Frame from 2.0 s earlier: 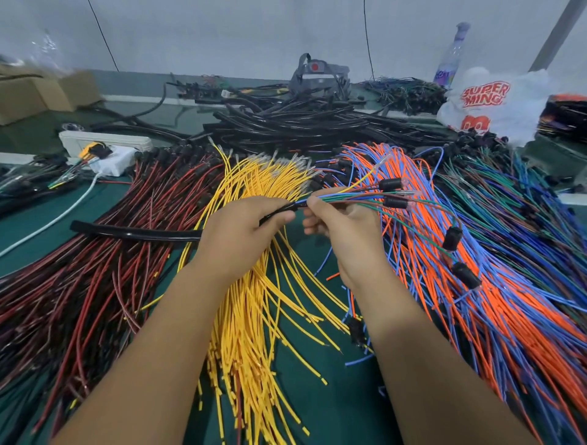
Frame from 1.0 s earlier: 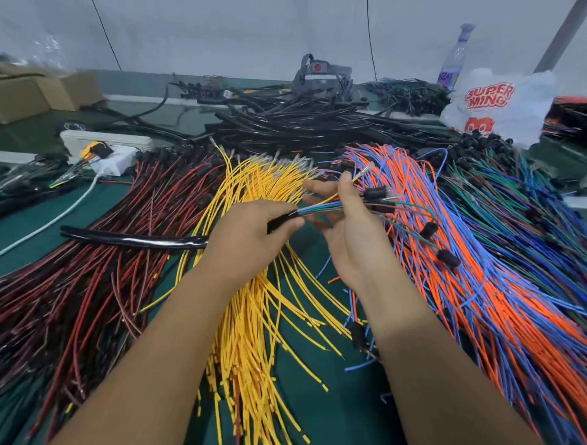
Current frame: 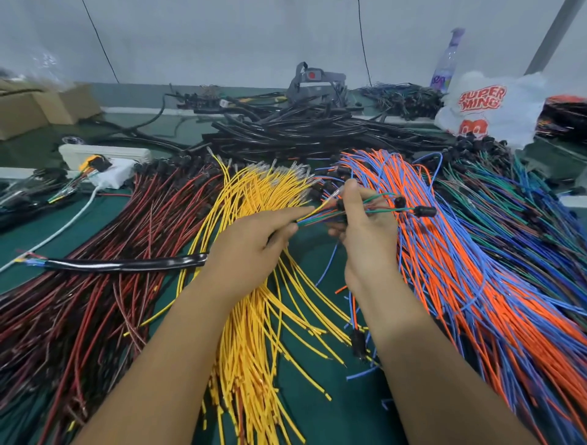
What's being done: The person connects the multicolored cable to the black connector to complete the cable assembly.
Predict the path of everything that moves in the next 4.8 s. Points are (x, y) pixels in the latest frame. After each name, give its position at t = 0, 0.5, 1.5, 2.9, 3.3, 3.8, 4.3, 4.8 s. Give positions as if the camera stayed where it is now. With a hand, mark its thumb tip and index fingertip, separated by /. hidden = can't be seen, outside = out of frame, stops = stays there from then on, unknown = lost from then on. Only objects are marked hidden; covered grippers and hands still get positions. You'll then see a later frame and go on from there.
black-sleeved multicolored cable assembly: (216, 257) (209, 253) (208, 257) (188, 263) (194, 266) (153, 234) outside outside
left hand: (291, 223)/(314, 203) (274, 222)/(305, 202) (307, 233)/(290, 225) (282, 204)/(286, 223) (287, 213)/(282, 236) (251, 203)/(224, 225) outside (114, 205)/(104, 201)
right hand: (348, 181)/(341, 192) (373, 173)/(332, 183) (316, 196)/(312, 206) (319, 187)/(298, 172) (318, 198)/(299, 197) (351, 153)/(332, 144) (150, 178)/(132, 184) (239, 210)/(219, 225)

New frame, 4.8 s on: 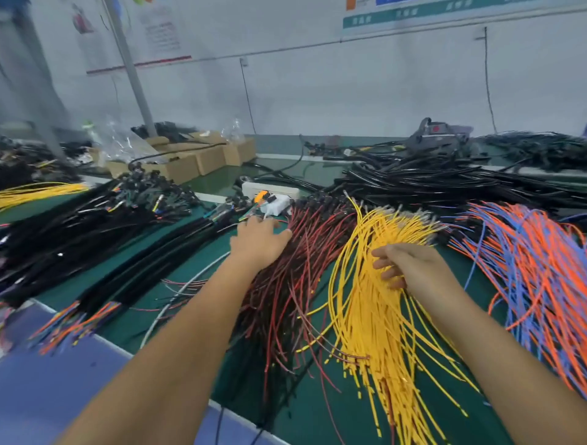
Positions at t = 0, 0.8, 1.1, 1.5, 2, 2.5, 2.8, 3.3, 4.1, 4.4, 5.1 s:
bundle of multicolored wires with black connectors: hidden hidden (291, 296) (397, 266) (431, 274) (435, 296) (436, 337) (437, 339) (443, 328) (445, 325) (448, 332)
left hand: (290, 229)/(279, 224) (281, 234)/(289, 241) (330, 221)/(336, 221) (454, 309)/(466, 286) (446, 256)/(444, 276) (407, 247)/(409, 260) (317, 239)/(311, 227) (381, 250)/(374, 236) (447, 280)/(449, 280) (407, 237)/(425, 239) (381, 229)/(390, 236)
right hand: (387, 244)/(370, 253) (402, 272)/(386, 273) (406, 265)/(388, 270) (456, 255)/(446, 239) (470, 247)/(452, 240) (495, 259)/(493, 246) (476, 257)/(452, 257) (471, 249)/(453, 250) (454, 252)/(437, 257) (410, 265)/(407, 284) (432, 257)/(414, 266)

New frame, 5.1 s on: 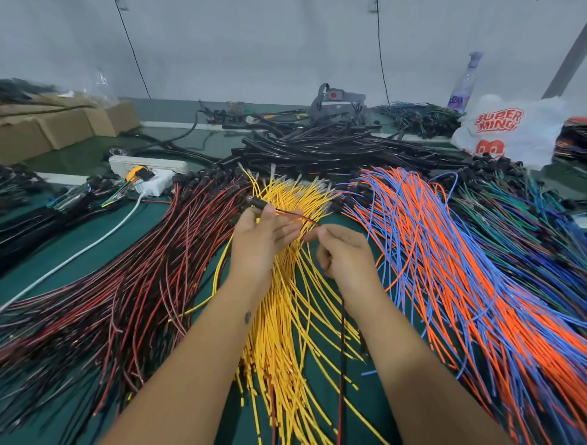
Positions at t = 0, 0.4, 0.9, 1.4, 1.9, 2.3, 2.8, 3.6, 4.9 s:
bundle of multicolored wires with black connectors: (338, 303) (337, 287) (284, 298) (292, 293) (276, 280) (278, 284) (278, 286) (292, 287) (264, 244)
left hand: (268, 202)/(278, 209) (290, 210)/(303, 214) (300, 217)/(313, 228) (319, 229)/(326, 248) (280, 210)/(287, 221) (281, 212)/(289, 224) (281, 210)/(290, 220) (303, 218)/(314, 232) (273, 170)/(280, 180)
right hand: (321, 228)/(303, 239) (332, 223)/(314, 232) (329, 213)/(327, 237) (334, 217)/(326, 242) (361, 237)/(357, 228) (377, 233)/(380, 223) (351, 200)/(350, 203) (313, 211)/(314, 215) (306, 224)/(300, 244)

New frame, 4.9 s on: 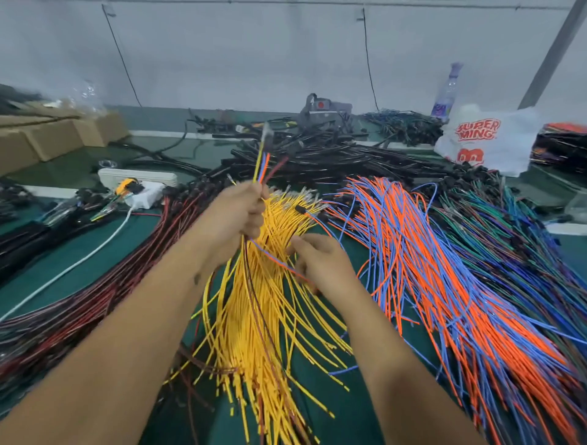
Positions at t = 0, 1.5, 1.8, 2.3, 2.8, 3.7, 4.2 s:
bundle of multicolored wires with black connectors: (251, 257) (347, 222) (413, 326) (415, 318) stops
left hand: (259, 186)/(266, 196) (358, 150)/(372, 159) (422, 243)/(433, 264) (414, 239)/(430, 256) (410, 240)/(429, 259) stops
right hand: (293, 236)/(287, 256) (363, 234)/(366, 251) (489, 248)/(481, 240) (482, 247)/(496, 258) (490, 241)/(496, 255) (454, 232)/(470, 232) (549, 193)/(544, 196)

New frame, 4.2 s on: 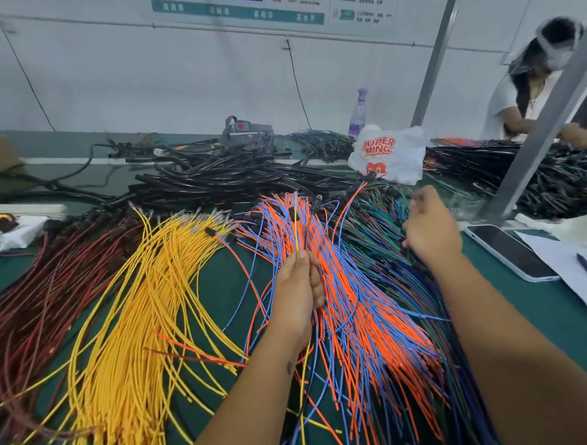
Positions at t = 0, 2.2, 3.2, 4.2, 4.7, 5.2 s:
bundle of multicolored wires with black connectors: (305, 330) (186, 331) (186, 325) (194, 320) (232, 214) (288, 225)
left hand: (301, 248)/(317, 265) (161, 244)/(173, 253) (183, 248)/(198, 250) (225, 270)/(229, 290) (160, 248)/(149, 266) (201, 277)/(216, 266)
right hand: (414, 199)/(412, 201) (223, 252)/(210, 257) (184, 260)/(179, 250) (236, 235)/(233, 256) (303, 218)/(297, 236) (214, 248)/(217, 269)

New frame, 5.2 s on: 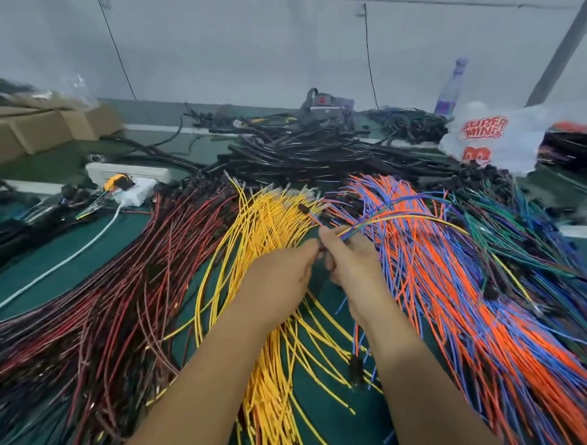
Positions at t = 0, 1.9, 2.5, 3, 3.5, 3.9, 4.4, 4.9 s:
bundle of multicolored wires with black connectors: (413, 211) (404, 222) (431, 213) (460, 229) (443, 237) (453, 230) (443, 218) (440, 215)
black sleeve tube: hidden hidden hidden hidden hidden (270, 151) (217, 241) (211, 239)
right hand: (322, 227)/(325, 250) (278, 241)/(276, 241) (308, 228)/(304, 225) (326, 230)/(323, 229) (314, 240)/(315, 233) (318, 237)/(321, 236) (322, 235)/(322, 236) (322, 230)/(320, 229)

